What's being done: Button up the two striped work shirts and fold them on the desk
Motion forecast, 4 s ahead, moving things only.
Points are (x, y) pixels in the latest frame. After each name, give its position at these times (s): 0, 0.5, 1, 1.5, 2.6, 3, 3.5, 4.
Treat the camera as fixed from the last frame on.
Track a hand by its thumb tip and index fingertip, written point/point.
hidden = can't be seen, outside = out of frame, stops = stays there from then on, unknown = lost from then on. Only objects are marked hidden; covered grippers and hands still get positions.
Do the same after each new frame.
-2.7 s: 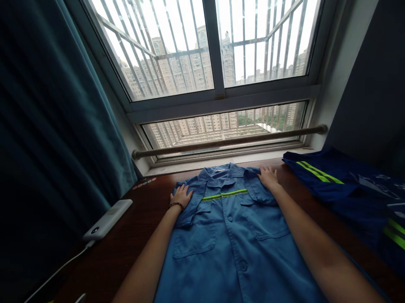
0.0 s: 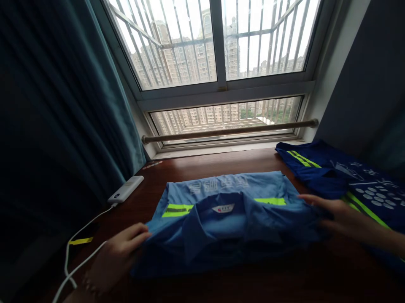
left hand: (146, 243)/(156, 238) (131, 273)/(153, 258) (172, 190)/(168, 194) unknown
right hand: (315, 221)/(298, 197) (330, 243)/(320, 241) (276, 182)/(277, 181) (279, 174)/(285, 171) (297, 240)/(290, 221) (265, 233)/(262, 213) (268, 240)/(270, 237) (253, 250)/(250, 234)

